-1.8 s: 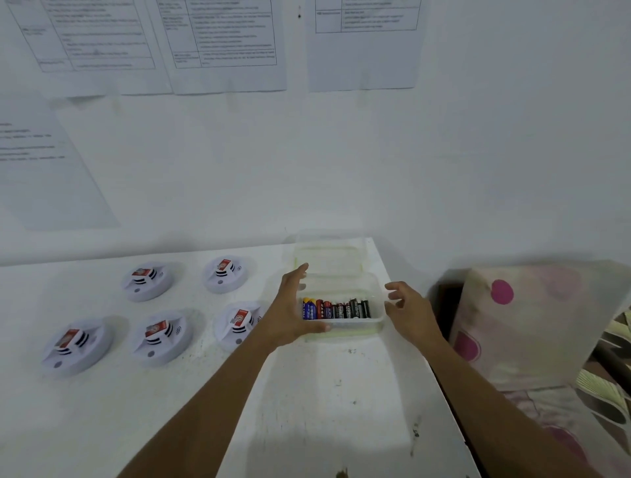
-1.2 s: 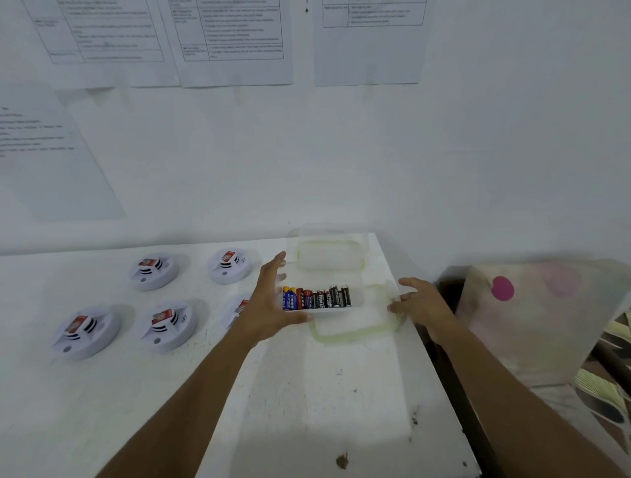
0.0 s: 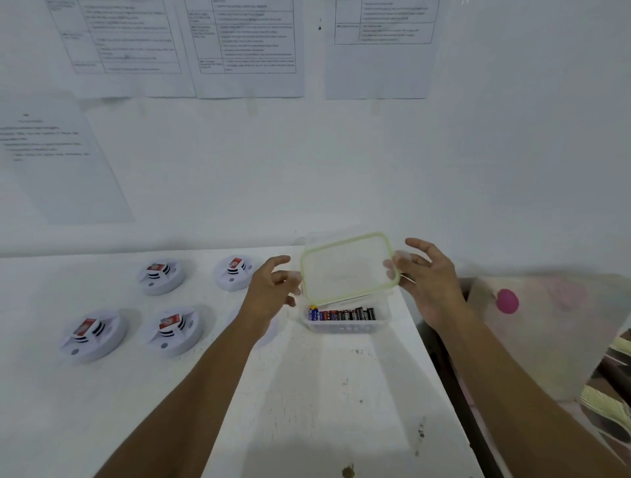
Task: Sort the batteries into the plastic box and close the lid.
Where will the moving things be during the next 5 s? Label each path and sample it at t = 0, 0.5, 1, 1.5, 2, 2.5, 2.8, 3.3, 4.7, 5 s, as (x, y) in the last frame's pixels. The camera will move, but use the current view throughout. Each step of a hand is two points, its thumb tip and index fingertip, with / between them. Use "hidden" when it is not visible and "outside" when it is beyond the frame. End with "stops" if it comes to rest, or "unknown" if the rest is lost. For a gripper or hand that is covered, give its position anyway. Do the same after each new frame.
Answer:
clear plastic box with batteries: (344, 312) (344, 312) (344, 312) (343, 313) (345, 313) (344, 317) (340, 326) (340, 330) (346, 316) (345, 317)
clear lid with green rim: (349, 268) (348, 279) (345, 298) (343, 300) (345, 300) (344, 307) (341, 318) (340, 323) (346, 308) (345, 308)
left hand: (297, 275)/(290, 259) (286, 273)/(300, 270) (304, 299)/(306, 287) (331, 329)/(318, 294) (329, 325)/(317, 296) (317, 323)/(313, 301) (344, 348)/(324, 306) (342, 368)/(327, 306) (336, 336)/(321, 303) (330, 331)/(323, 299)
right hand: (394, 259)/(403, 243) (404, 280)/(394, 268) (389, 299)/(384, 285) (369, 319)/(373, 291) (364, 328)/(371, 299) (377, 306)/(377, 292) (374, 330)/(371, 319) (357, 371)/(366, 340) (367, 337)/(374, 305) (365, 334)/(375, 314)

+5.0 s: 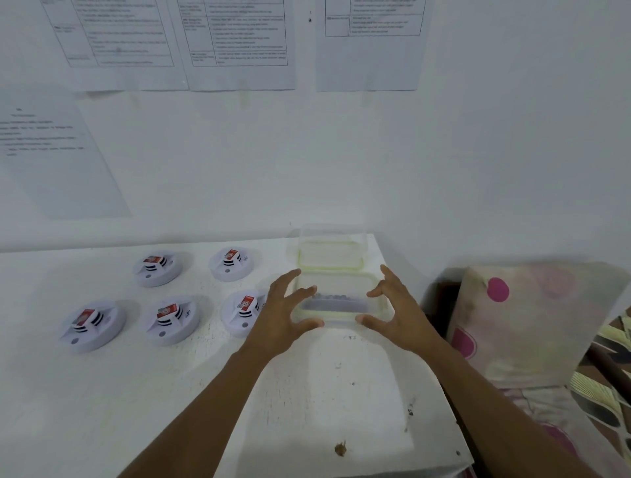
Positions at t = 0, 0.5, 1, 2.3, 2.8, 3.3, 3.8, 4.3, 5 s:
empty clear plastic box: (331, 247) (331, 247) (331, 247) (331, 247) (331, 247) (322, 246) (310, 243) (325, 244) (325, 244)
clear lid with green rim: (331, 255) (331, 255) (331, 255) (331, 255) (331, 255) (326, 257) (345, 246) (365, 187) (326, 212)
left hand: (323, 318)/(316, 287) (342, 345)/(324, 293) (333, 330)/(326, 292) (296, 278)/(296, 264) (301, 238)/(297, 233) (279, 239)/(283, 227) (269, 241)/(269, 228) (291, 244)/(289, 230) (275, 209)/(286, 214)
right hand: (357, 320)/(367, 301) (362, 333)/(358, 322) (349, 339)/(352, 302) (367, 268)/(369, 266) (364, 244)/(364, 239) (353, 251)/(363, 240) (379, 236)/(381, 226) (396, 162)/(401, 151) (369, 205)/(369, 194)

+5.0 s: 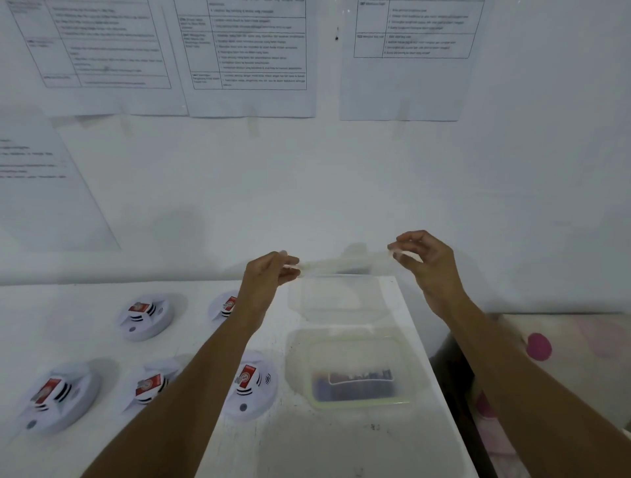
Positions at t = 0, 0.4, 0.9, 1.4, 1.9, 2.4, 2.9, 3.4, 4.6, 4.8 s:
clear lid with green rim: (358, 370) (358, 370) (358, 370) (358, 370) (358, 370) (358, 370) (358, 370) (358, 370) (357, 364) (359, 355)
clear lid with green rim: (345, 263) (343, 294) (342, 294) (344, 293) (344, 294) (340, 292) (346, 287) stops
left hand: (285, 258)/(298, 265) (302, 292)/(302, 285) (300, 292)/(300, 289) (330, 316)/(316, 277) (329, 314)/(316, 280) (336, 298)/(322, 282) (323, 296)/(317, 280) (323, 310)/(317, 279) (320, 360)/(305, 338) (323, 351)/(308, 329)
right hand: (398, 257)/(399, 245) (387, 294)/(385, 287) (384, 294)/(382, 288) (360, 319)/(363, 277) (360, 318)/(366, 277) (369, 301)/(363, 293) (370, 311)/(366, 292) (362, 313)/(363, 281) (393, 357)/(398, 340) (392, 350)/(399, 331)

